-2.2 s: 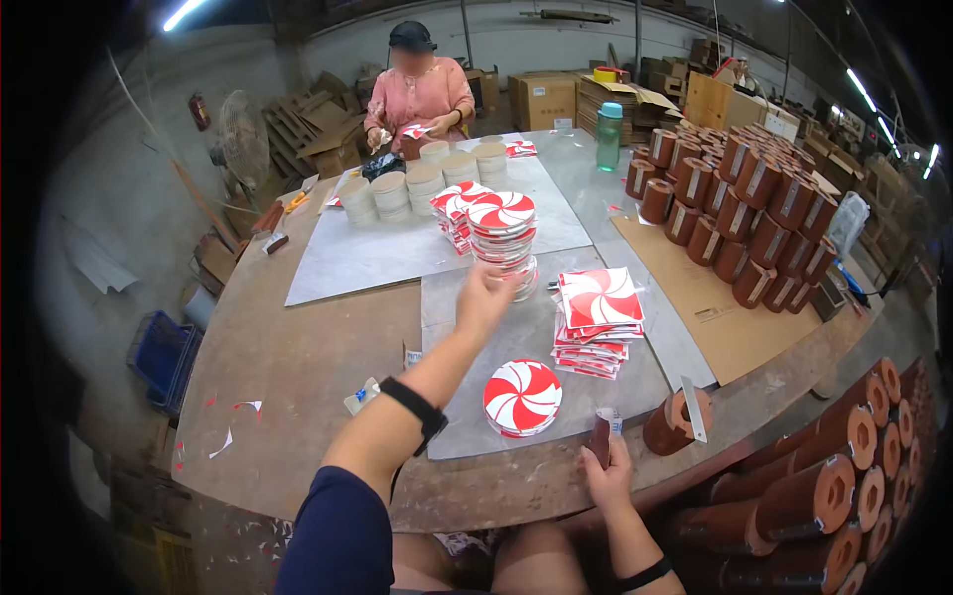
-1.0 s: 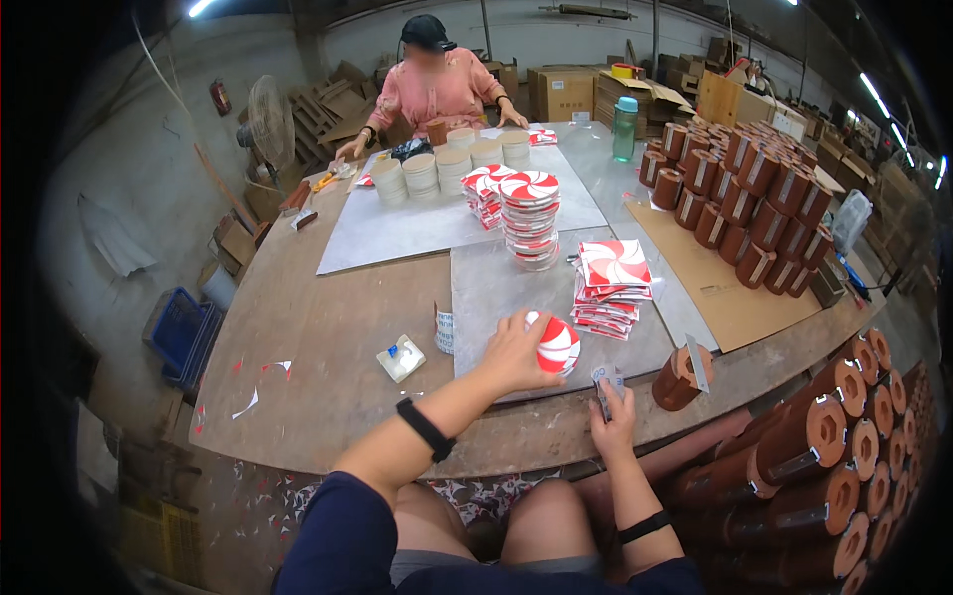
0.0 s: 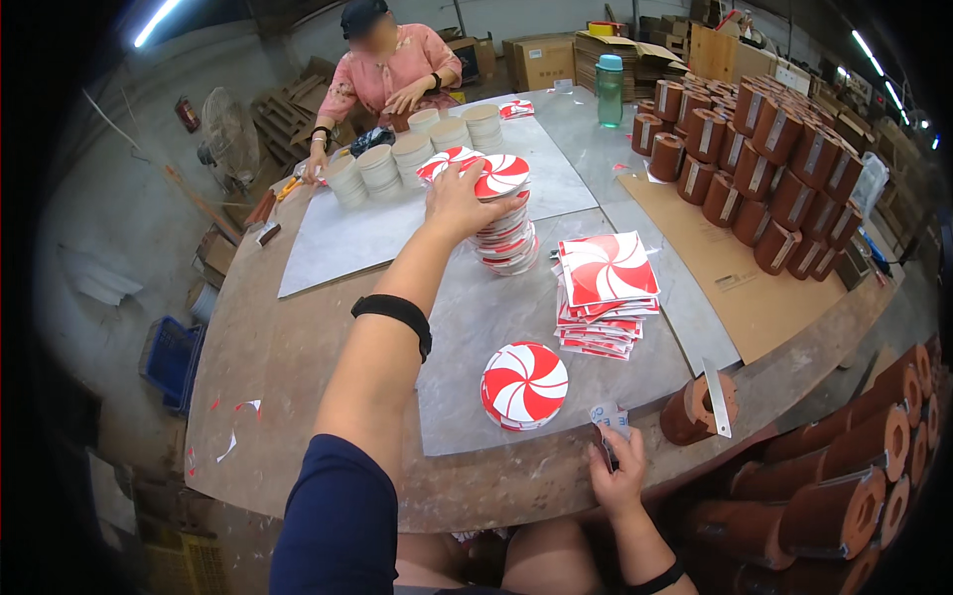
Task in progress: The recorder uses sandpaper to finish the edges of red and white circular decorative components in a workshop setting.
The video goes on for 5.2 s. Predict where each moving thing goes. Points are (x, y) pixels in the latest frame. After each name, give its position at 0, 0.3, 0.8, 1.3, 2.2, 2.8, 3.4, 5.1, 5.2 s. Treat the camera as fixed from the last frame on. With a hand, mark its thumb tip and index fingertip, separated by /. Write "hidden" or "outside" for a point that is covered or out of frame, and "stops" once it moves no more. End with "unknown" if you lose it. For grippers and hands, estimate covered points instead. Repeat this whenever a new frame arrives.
red and white swirl disc: (497, 176) (502, 176) (504, 177) (483, 168) (432, 198) (427, 194) (424, 180) (481, 173) (481, 173)
folded brown sandpaper: (608, 436) (610, 431) (610, 434) (610, 431) (608, 421) (609, 421) (609, 421) (604, 415) (607, 413)
left hand: (517, 206)/(478, 163) (506, 203)/(490, 168) (489, 203)/(488, 168) (473, 186)/(480, 165) (395, 226)/(391, 183) (368, 202)/(401, 198) (400, 177)/(401, 155) (538, 421)/(544, 342) (535, 426)/(545, 348)

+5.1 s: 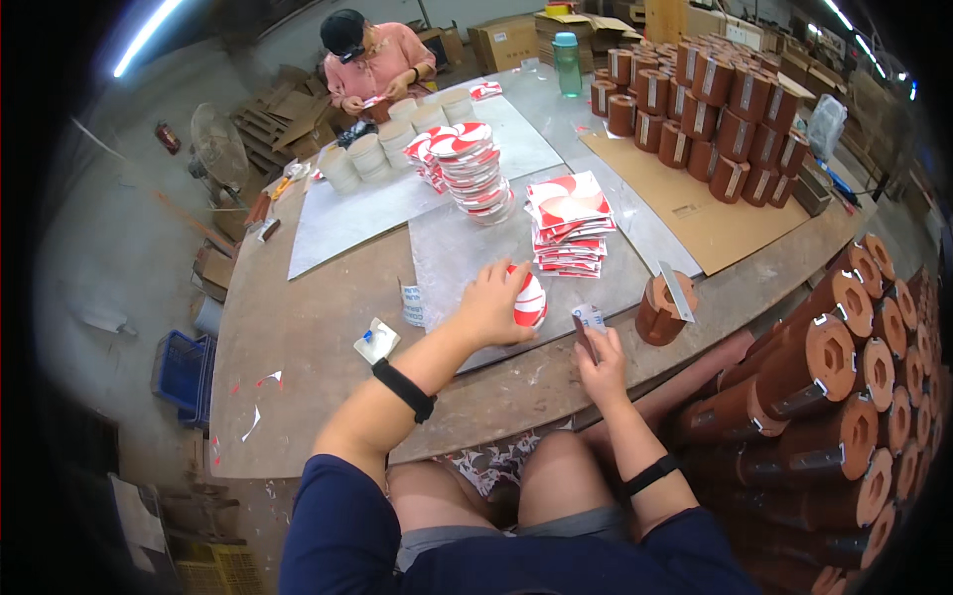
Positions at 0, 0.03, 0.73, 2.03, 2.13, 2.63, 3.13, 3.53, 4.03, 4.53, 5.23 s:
red and white swirl disc: (515, 299) (513, 299) (480, 442) (430, 512) (434, 508) (442, 504) (437, 502) (447, 509) (440, 521) (449, 512) (437, 520)
folded brown sandpaper: (587, 329) (589, 328) (571, 422) (504, 501) (517, 507) (480, 526) (512, 514) (515, 509) (508, 511) (522, 500) (519, 509)
left hand: (530, 337)/(526, 268) (527, 340)/(527, 270) (488, 500)/(405, 423) (422, 517)/(436, 493) (426, 512)/(440, 488) (436, 507)/(450, 483) (431, 505)/(443, 486) (436, 513)/(452, 487) (428, 526)/(452, 499) (436, 514)/(457, 493) (420, 526)/(445, 503)
right hand: (579, 347)/(584, 330) (580, 345)/(586, 329) (535, 448)/(558, 403) (520, 518)/(483, 510) (519, 522)/(484, 514) (501, 535)/(465, 530) (516, 528)/(486, 521) (518, 521)/(484, 516) (522, 521)/(486, 517) (526, 518)/(497, 510) (527, 524)/(498, 518)

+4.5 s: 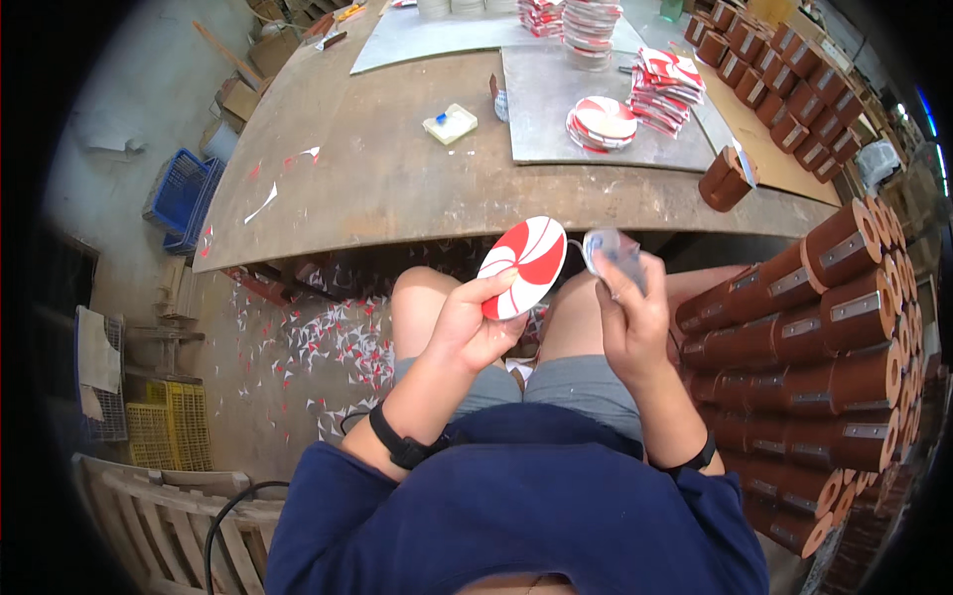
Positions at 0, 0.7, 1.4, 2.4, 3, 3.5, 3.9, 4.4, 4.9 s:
red and white swirl disc: (521, 268) (510, 269) (512, 273) (516, 268) (511, 266) (511, 270) (523, 290) (519, 295) (536, 241)
folded brown sandpaper: (614, 260) (600, 279) (605, 259) (573, 292) (543, 327) (535, 343) (626, 258) (602, 287) (621, 234)
left hand: (502, 271)/(532, 252) (484, 278)/(519, 256) (502, 283)/(526, 253) (500, 276)/(526, 252) (495, 274)/(526, 251) (491, 284)/(521, 251) (507, 302)/(527, 262) (504, 313)/(521, 263) (517, 260)/(517, 230)
right hand: (602, 295)/(591, 261) (596, 309)/(582, 279) (604, 293)/(591, 261) (581, 316)/(561, 285) (549, 345)/(537, 324) (551, 348)/(539, 331) (605, 301)/(599, 265) (604, 300)/(594, 270) (578, 258)/(586, 228)

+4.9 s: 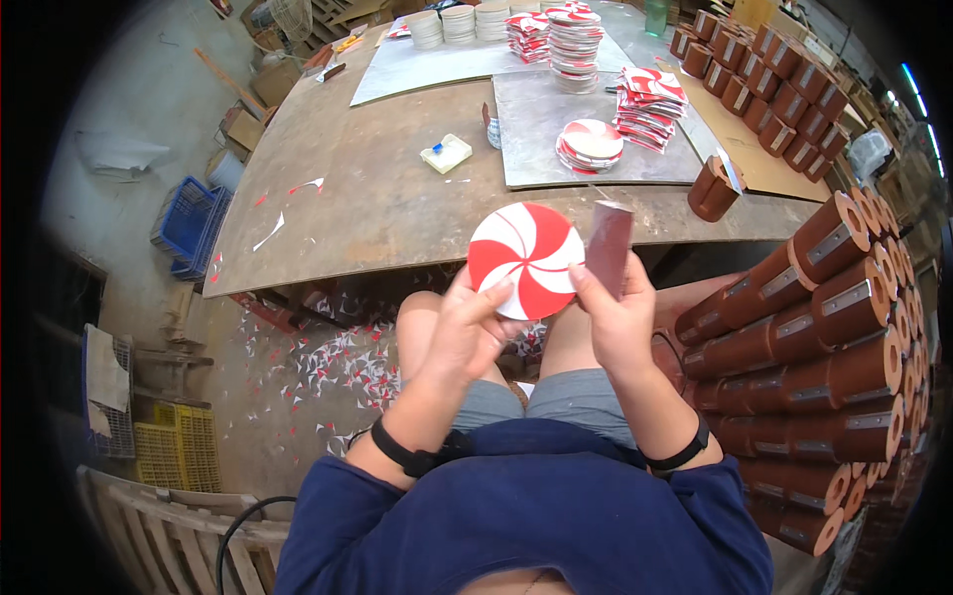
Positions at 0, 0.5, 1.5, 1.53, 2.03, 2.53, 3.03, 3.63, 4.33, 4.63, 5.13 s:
red and white swirl disc: (526, 262) (506, 280) (502, 283) (500, 282) (492, 277) (492, 274) (492, 273) (491, 271) (513, 293) (510, 295) (504, 290)
folded brown sandpaper: (606, 250) (567, 294) (559, 276) (556, 285) (519, 334) (541, 304) (526, 316) (524, 324) (587, 268) (593, 268) (618, 269)
left hand: (509, 280)/(509, 252) (499, 283)/(518, 266) (497, 284)/(512, 265) (497, 284)/(511, 265) (489, 279)/(508, 261) (489, 273)/(509, 257) (477, 264)/(504, 248) (474, 269)/(506, 255) (494, 289)/(528, 273) (496, 295)/(516, 268) (488, 292)/(511, 263)
right hand: (566, 275)/(573, 247) (566, 316)/(549, 286) (563, 315)/(549, 278) (552, 322)/(537, 285) (541, 348)/(518, 321) (551, 331)/(531, 303) (542, 335)/(519, 309) (534, 344)/(518, 322) (593, 296)/(577, 264) (599, 294)/(580, 262) (597, 306)/(594, 267)

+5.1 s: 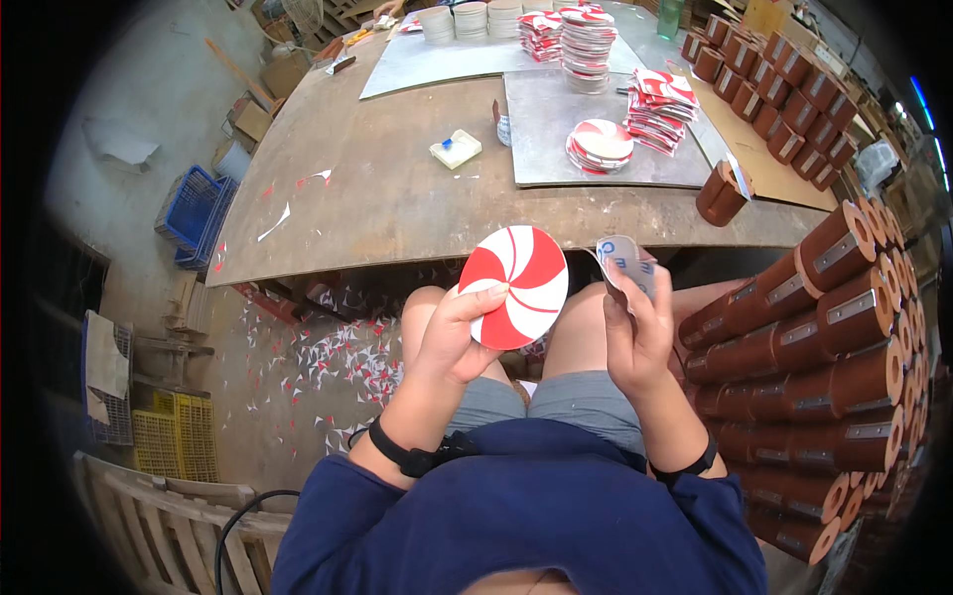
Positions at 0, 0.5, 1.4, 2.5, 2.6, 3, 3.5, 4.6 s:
red and white swirl disc: (512, 287) (515, 291) (520, 299) (503, 293) (498, 286) (495, 287) (484, 289) (508, 287)
folded brown sandpaper: (627, 269) (572, 310) (599, 264) (555, 318) (510, 369) (524, 357) (509, 383) (551, 324)
right hand: (604, 306)/(603, 267) (574, 335)/(554, 308) (570, 294)/(580, 257) (553, 345)/(543, 320) (528, 380)/(511, 366) (546, 363)/(532, 344) (525, 390)/(505, 375) (560, 342)/(544, 316)

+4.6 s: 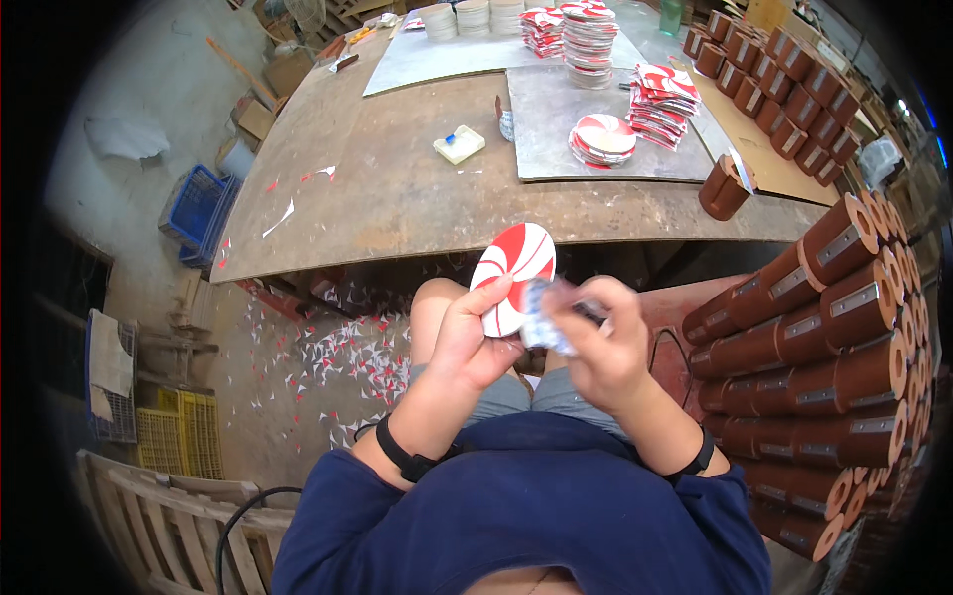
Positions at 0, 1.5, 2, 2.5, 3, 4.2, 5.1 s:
red and white swirl disc: (512, 278) (509, 282) (512, 291) (521, 301) (532, 297) (527, 271) (511, 283)
folded brown sandpaper: (555, 315) (615, 278) (607, 264) (583, 328) (617, 263) (595, 301) (675, 256)
left hand: (503, 276)/(531, 260) (508, 286)/(515, 253) (507, 296)/(521, 261) (513, 314)/(531, 273) (527, 301)/(535, 262) (516, 284)/(533, 260) (504, 293)/(501, 273)
right hand: (565, 334)/(549, 306) (597, 308)/(583, 281) (604, 297)/(586, 268) (592, 324)/(573, 308) (580, 303)/(594, 245) (604, 304)/(594, 292) (664, 265)/(658, 242)

